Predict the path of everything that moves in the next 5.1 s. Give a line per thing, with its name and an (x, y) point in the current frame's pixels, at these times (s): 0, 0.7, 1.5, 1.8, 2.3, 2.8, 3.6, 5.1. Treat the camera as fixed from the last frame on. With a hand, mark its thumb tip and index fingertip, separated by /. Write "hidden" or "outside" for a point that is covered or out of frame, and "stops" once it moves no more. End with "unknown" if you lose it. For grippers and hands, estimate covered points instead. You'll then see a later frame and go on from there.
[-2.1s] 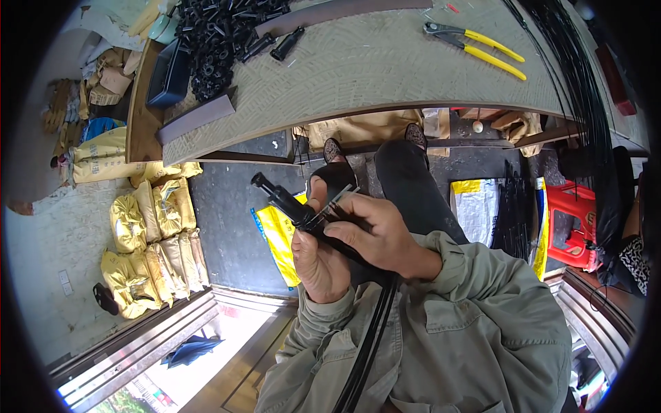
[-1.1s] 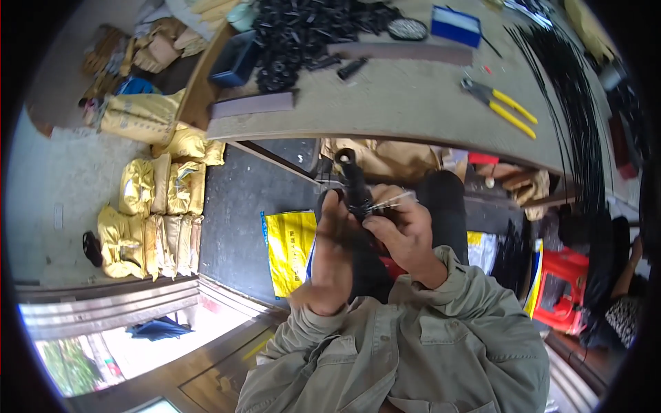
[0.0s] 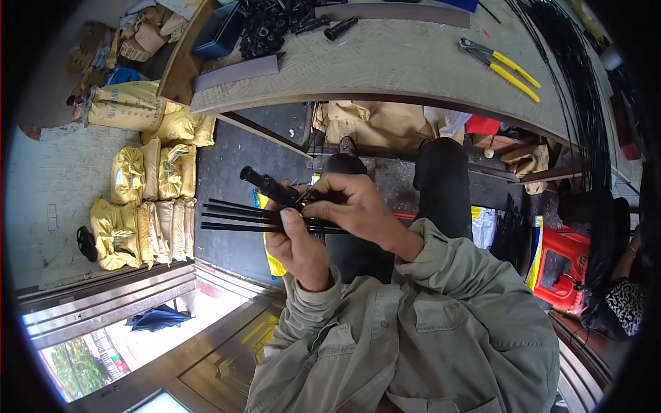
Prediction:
black umbrella rib bundle with runner: (294, 206) (291, 210) (295, 210) (294, 213) (295, 228) (312, 224) (362, 204) (365, 261)
yellow-handled pliers: (496, 62) (496, 62) (496, 62) (496, 62) (496, 62) (496, 62) (480, 100) (441, 261)
left hand: (282, 211)/(282, 188) (281, 217)/(283, 189) (278, 219)/(293, 194) (281, 225)/(297, 192) (289, 242)/(312, 212) (359, 227)/(328, 188) (381, 200)/(373, 196) (385, 285)/(402, 239)
right hand: (305, 213)/(311, 203) (306, 220)/(313, 205) (311, 220)/(315, 207) (312, 219)/(313, 207) (318, 233)/(326, 205) (330, 226)/(324, 195) (469, 139)/(464, 133) (465, 291)/(432, 255)

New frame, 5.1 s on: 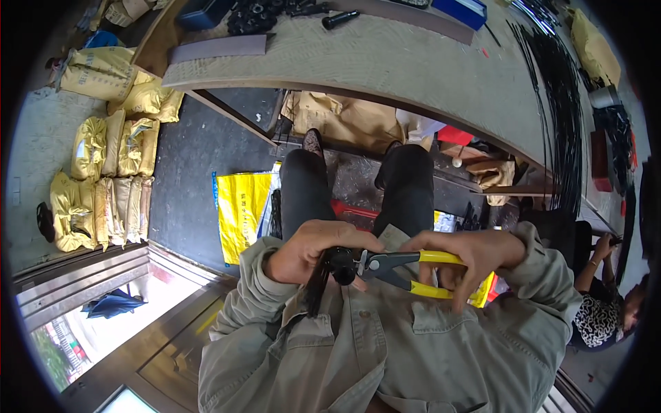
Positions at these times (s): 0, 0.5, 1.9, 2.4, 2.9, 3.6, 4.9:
black umbrella rib bundle with runner: (337, 265) (335, 254) (314, 221) (263, 229) (270, 222) (263, 218) (289, 251)
yellow-handled pliers: (415, 272) (404, 248) (373, 217) (373, 171) (347, 167) (376, 166) (396, 251)
left hand: (355, 291)/(377, 247) (367, 277)/(378, 223) (360, 247)/(334, 168) (306, 215)/(264, 156) (313, 210)/(255, 159) (312, 214)/(283, 151) (318, 290)/(339, 226)
right hand: (437, 301)/(404, 263) (430, 250)/(411, 209) (371, 244)/(374, 221) (372, 182)/(363, 152) (311, 223)/(319, 195) (385, 179)/(374, 160) (404, 281)/(371, 238)

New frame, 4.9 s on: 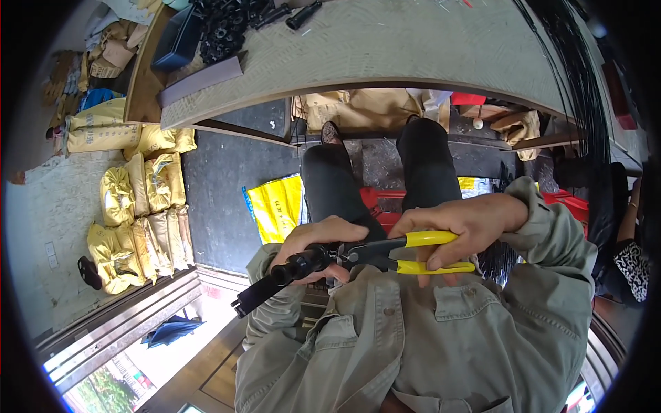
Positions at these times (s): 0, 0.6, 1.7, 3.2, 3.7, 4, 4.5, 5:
black umbrella rib bundle with runner: (307, 263) (292, 236) (283, 208) (273, 179) (273, 183) (305, 173) (338, 229) (346, 233)
yellow-handled pliers: (403, 253) (377, 202) (366, 203) outside outside (361, 57) (416, 169) (429, 177)
left hand: (341, 296)/(351, 229) (317, 252)/(321, 198) (270, 225)/(309, 196) (260, 181)/(296, 160) (266, 185)/(298, 156) (302, 186)/(325, 147) (336, 254)/(357, 200) (344, 258)/(368, 216)
right hand: (425, 276)/(389, 234) (400, 201)/(398, 185) (385, 228)/(381, 205) outside outside (339, 125)/(334, 120) (357, 201)/(369, 182) (373, 225)/(376, 210)

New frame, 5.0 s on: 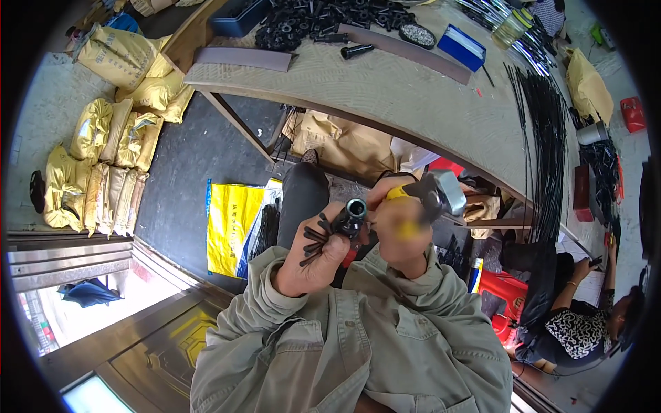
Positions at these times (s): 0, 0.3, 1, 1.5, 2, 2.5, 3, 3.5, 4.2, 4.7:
black umbrella rib bundle with runner: (346, 224) (345, 227) (326, 221) (322, 222) (303, 220) (312, 215) (300, 206) (304, 219) (340, 187) (300, 192)
yellow-handled pliers: (418, 201) (407, 206) (388, 186) (390, 225) (406, 218) (390, 206) (371, 208) (393, 229) (436, 117) (442, 98)
left hand: (346, 239)/(361, 220) (342, 242)/(360, 217) (333, 229)/(346, 207) (306, 233)/(342, 218) (288, 238)/(337, 214) (307, 225)/(342, 199) (295, 217)/(327, 190) (286, 229)/(336, 216) (358, 208)/(336, 179) (207, 171)/(237, 158)
right hand: (368, 225)/(368, 217) (364, 227)/(363, 210) (346, 215)/(348, 209) (409, 229)/(406, 215) (416, 215)/(413, 203) (415, 202)/(396, 168) (391, 217)/(387, 198) (415, 259)/(406, 236) (439, 131)/(439, 107) (418, 233)/(401, 171)

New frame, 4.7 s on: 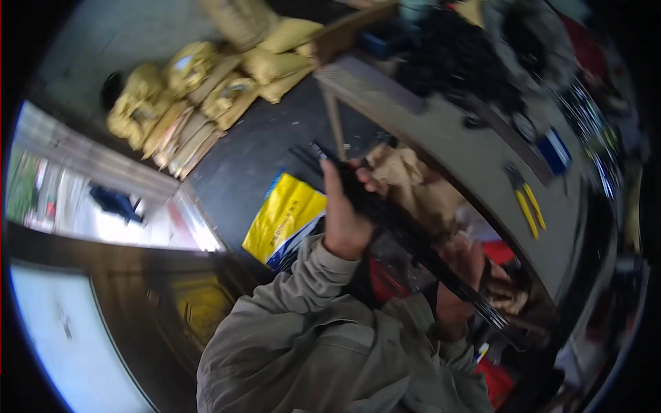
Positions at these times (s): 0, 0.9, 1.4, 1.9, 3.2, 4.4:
black umbrella rib bundle with runner: (398, 225) (456, 249) (507, 255) (459, 224) (514, 225) (508, 224)
black plastic ring cap: hidden hidden hidden hidden (532, 212) (514, 218)
left hand: (320, 167)/(354, 171) (447, 249)/(447, 241) (502, 248)/(503, 247) (467, 239)/(477, 226) (517, 240)/(520, 219) (505, 232)/(509, 204)
right hand: (473, 297)/(477, 242) (450, 254)/(456, 231) (517, 259)/(506, 242) (485, 171)/(480, 162) (536, 224)/(537, 208) (516, 231)/(534, 200)

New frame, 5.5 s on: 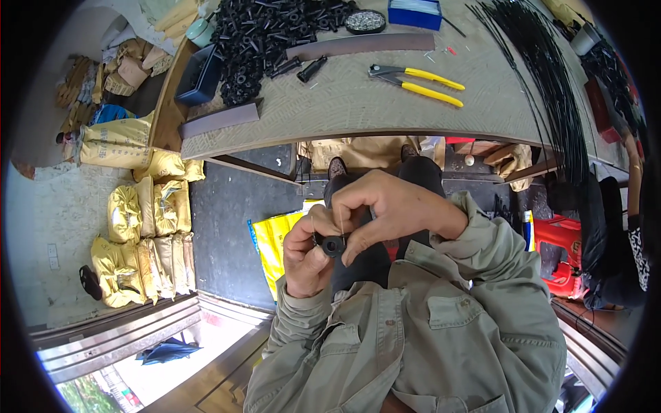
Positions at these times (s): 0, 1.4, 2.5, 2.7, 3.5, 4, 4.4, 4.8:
black umbrella rib bundle with runner: (330, 244) (317, 252) (320, 237) (308, 240) (323, 238) (325, 239) (354, 271) (363, 265)
yellow-handled pliers: (410, 80) (410, 80) (406, 78) (415, 67) (382, 209) (390, 228) (410, 269) (420, 262)
black plastic ring cap: (333, 246) (308, 254) (315, 233) (305, 237) (320, 235) (320, 237) (347, 271) (357, 265)
left hand: (324, 253)/(334, 235) (325, 260)/(311, 233) (299, 249)/(346, 230) (287, 255)/(333, 239) (298, 246)/(342, 220) (305, 254)/(342, 202) (372, 303)/(375, 250) (380, 296)/(387, 242)
right hand: (351, 258)/(353, 232) (342, 245)/(336, 234) (418, 94)/(431, 80) (423, 80)/(435, 76) (393, 192)/(370, 180) (390, 219)/(387, 217) (448, 304)/(408, 260) (453, 284)/(426, 253)

